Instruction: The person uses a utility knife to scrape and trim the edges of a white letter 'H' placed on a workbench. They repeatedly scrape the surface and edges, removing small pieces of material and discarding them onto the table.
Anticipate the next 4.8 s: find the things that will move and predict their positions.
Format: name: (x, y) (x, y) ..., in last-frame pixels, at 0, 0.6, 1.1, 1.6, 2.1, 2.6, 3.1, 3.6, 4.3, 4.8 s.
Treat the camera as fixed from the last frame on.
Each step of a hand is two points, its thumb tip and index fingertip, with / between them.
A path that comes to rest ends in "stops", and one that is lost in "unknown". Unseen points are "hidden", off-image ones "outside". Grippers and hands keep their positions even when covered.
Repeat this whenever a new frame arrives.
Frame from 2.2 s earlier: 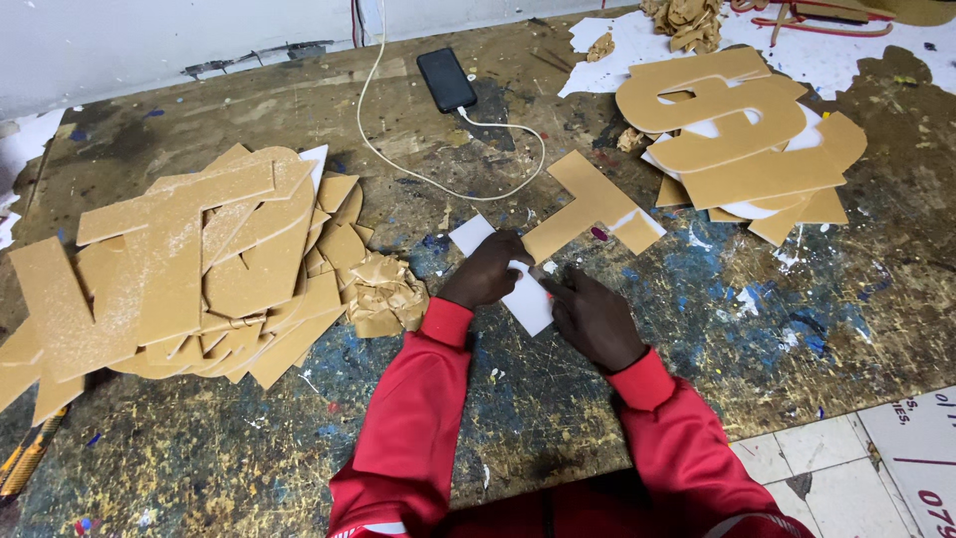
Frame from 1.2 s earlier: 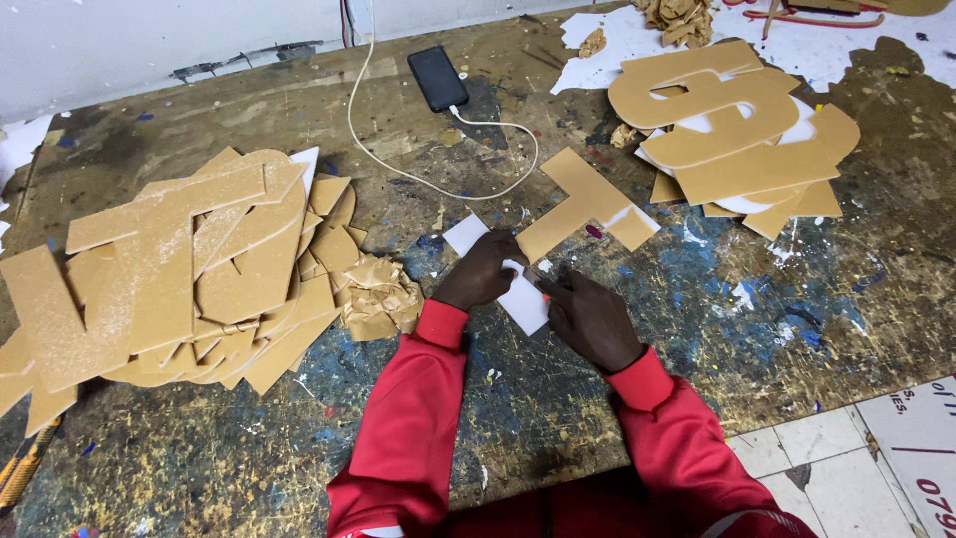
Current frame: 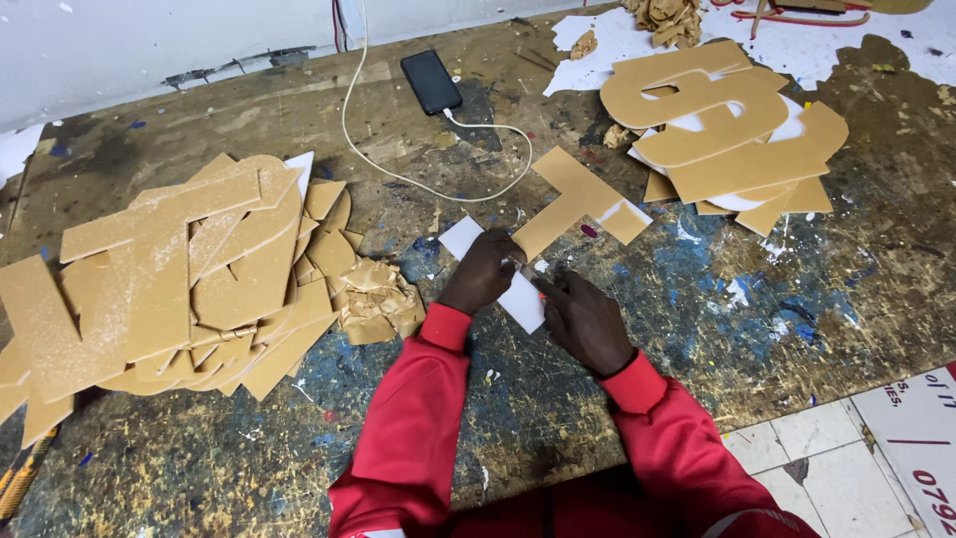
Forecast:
orange utility knife: (563, 308) (578, 302) (583, 297) (596, 294) (593, 290) (592, 285) (587, 285) (592, 288) (586, 285) (608, 279)
right hand: (551, 311)/(536, 286) (560, 299)/(551, 271) (568, 294)/(566, 271) (571, 294)/(569, 277) (563, 311)/(545, 286) (565, 304)/(547, 283) (562, 307)/(537, 276) (565, 307)/(538, 275) (565, 310)/(539, 274) (583, 295)/(571, 262)

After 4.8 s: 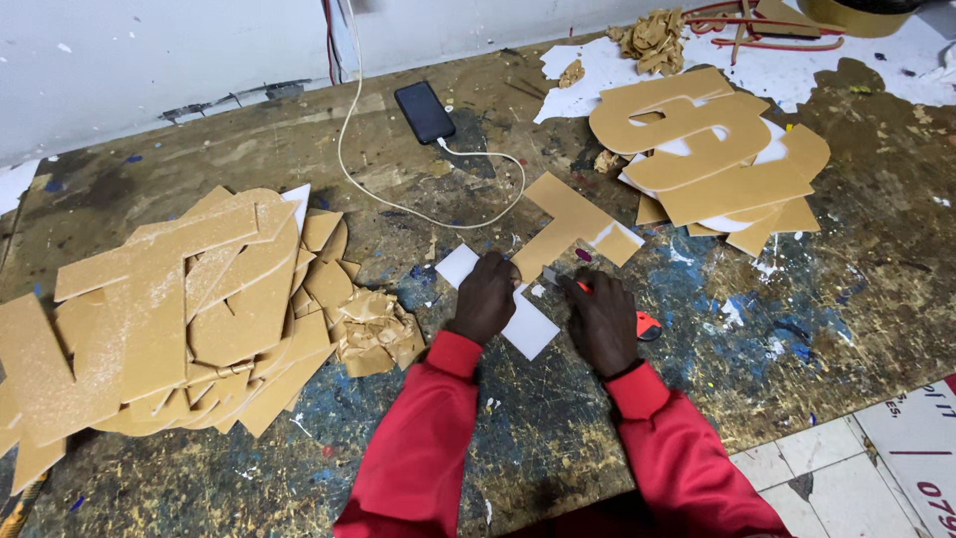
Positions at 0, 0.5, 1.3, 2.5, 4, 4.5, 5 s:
strip of brown backing paper: hidden (521, 273) (509, 269) (529, 265) (527, 250) (532, 252) (539, 247)
left hand: (516, 281)/(514, 282) (510, 274)/(511, 270) (501, 283)/(500, 259) (519, 281)/(520, 270) (522, 278)/(507, 258) stops
right hand: (576, 318)/(563, 286) (520, 288)/(521, 272) (518, 285)/(516, 278) (534, 258)/(534, 259) (533, 252)/(535, 256) (539, 250)/(536, 245) (548, 240)/(548, 241)

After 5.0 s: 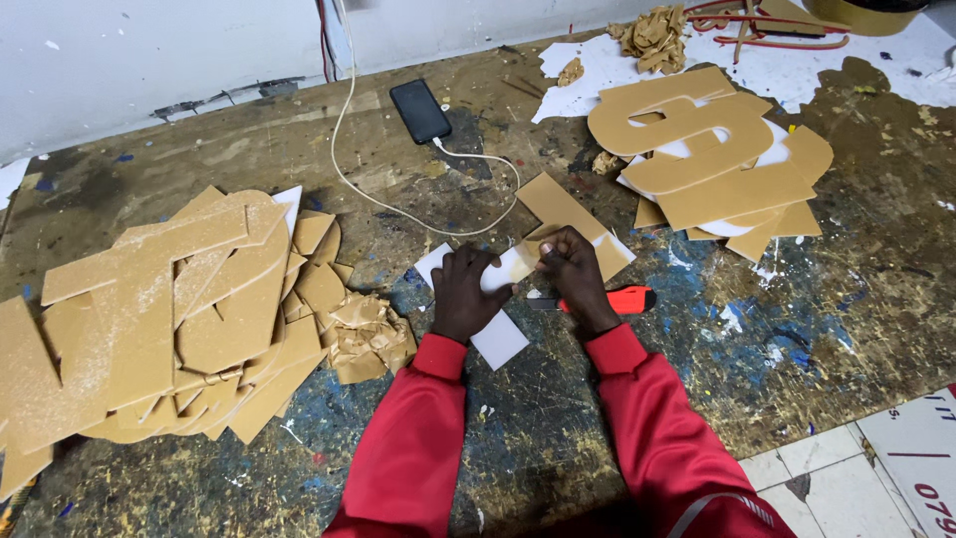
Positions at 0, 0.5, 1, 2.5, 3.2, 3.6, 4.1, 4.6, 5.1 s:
strip of brown backing paper: (533, 251) (549, 238) (606, 213) (359, 307) hidden hidden hidden hidden hidden
left hand: (513, 289)/(497, 266) (512, 292)/(497, 269) (511, 293)/(497, 269) (357, 312)/(368, 299) (418, 290)/(422, 283) (422, 289)/(424, 292) (352, 308)/(355, 296) (367, 267)/(356, 254) (517, 288)/(511, 270)
right hand: (543, 245)/(543, 245) (573, 231)/(574, 233) (634, 199)/(634, 199) (553, 247)/(546, 241) (552, 248)/(548, 240) (558, 246)/(554, 239) (558, 245)/(555, 239) (558, 245)/(557, 235) (542, 242)/(553, 242)

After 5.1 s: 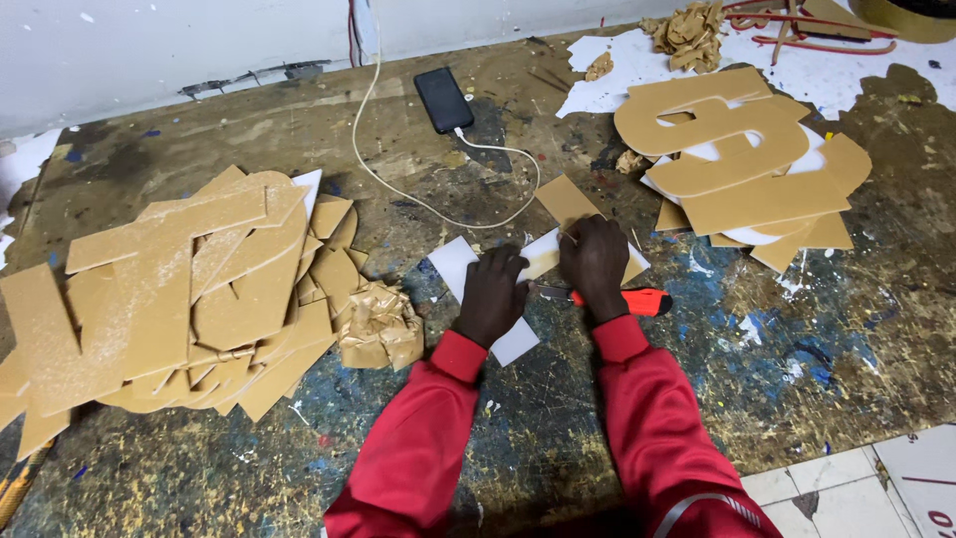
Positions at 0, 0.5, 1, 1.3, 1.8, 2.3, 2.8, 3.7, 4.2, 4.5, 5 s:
orange utility knife: (611, 300) (611, 300) (611, 300) (611, 300) (611, 300) (611, 300) (611, 300) (609, 300) (613, 278) (621, 273) (580, 307)
strip of brown backing paper: (569, 239) (581, 230) (595, 238) (603, 233) (655, 201) (584, 234) (483, 252) hidden hidden hidden hidden
left hand: (532, 283)/(527, 265) (531, 281)/(524, 267) (525, 281)/(520, 266) (525, 280)/(520, 267) (523, 281)/(519, 268) (539, 260)/(527, 244) (489, 252)/(489, 230) (389, 302)/(389, 278) (392, 295)/(391, 289) (392, 293)/(384, 282) (509, 278)/(519, 271)
right hand: (560, 238)/(571, 238) (568, 231)/(573, 235) (591, 225)/(591, 225) (609, 228)/(610, 224) (674, 206)/(667, 209) (588, 230)/(591, 233) (528, 265)/(518, 252) (594, 282)/(590, 264) (601, 280)/(590, 251) (612, 262)/(595, 241) (543, 309)/(527, 284)

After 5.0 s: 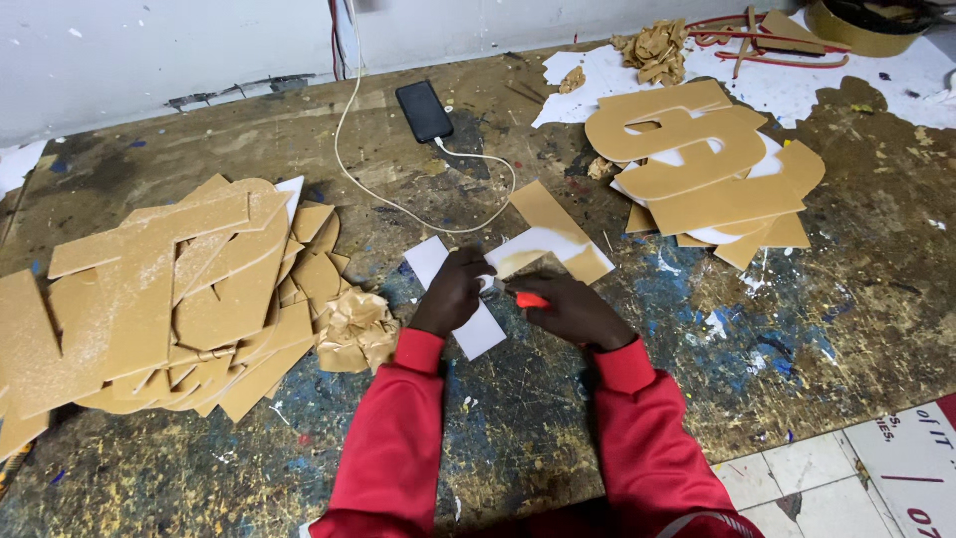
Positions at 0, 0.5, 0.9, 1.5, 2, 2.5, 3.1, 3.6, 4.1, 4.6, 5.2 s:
orange utility knife: (554, 308) (550, 320) (543, 327) (537, 328) (539, 329) (531, 328) (536, 325) (546, 319) (562, 306) (571, 310) (569, 318)
left hand: (485, 281)/(495, 274) (485, 284)/(499, 281) (481, 283)/(498, 279) (482, 283)/(500, 283) (483, 281)/(499, 277) (483, 282)/(498, 279) (484, 282)/(500, 280) (497, 280)/(502, 276) (498, 278)/(498, 277) (495, 275)/(500, 266) (502, 268)/(496, 267)
right hand: (517, 310)/(502, 286) (518, 321)/(504, 291) (517, 326)/(504, 298) (516, 327)/(506, 296) (516, 327)/(504, 302) (512, 326)/(500, 297) (518, 325)/(507, 291) (527, 317)/(518, 284) (544, 304)/(549, 275) (543, 312)/(542, 284) (528, 328)/(524, 304)

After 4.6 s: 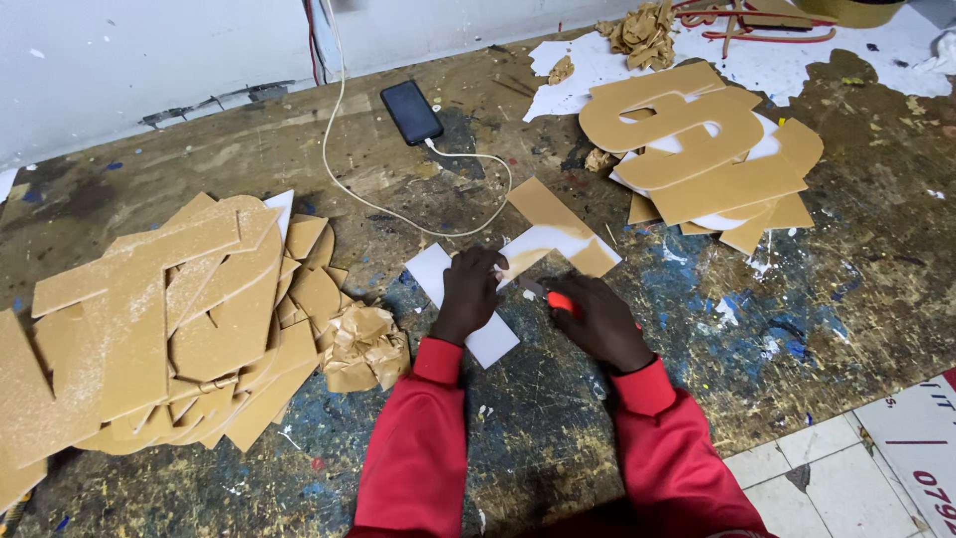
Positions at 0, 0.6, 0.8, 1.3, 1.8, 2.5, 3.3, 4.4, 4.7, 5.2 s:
crumpled wad of brown paper: (364, 348) (364, 348) (364, 348) (364, 348) (364, 348) (381, 300) (423, 293) (443, 221) (470, 229) (477, 232)
left hand: (499, 278)/(503, 269) (505, 270)/(499, 269) (502, 263)/(498, 263) (496, 259)/(493, 261) (361, 313)/(353, 302) (352, 278)/(340, 269) (421, 290)/(406, 258) (466, 224)/(412, 190) (479, 238)/(445, 197) (487, 242)/(452, 204)
right hand: (553, 313)/(548, 284) (538, 331)/(531, 306) (530, 295)/(524, 276) (559, 282)/(550, 258) (556, 280)/(547, 260) (553, 286)/(547, 264) (490, 324)/(476, 294) (486, 238)/(477, 234) (497, 247)/(504, 226) (502, 251)/(486, 242)

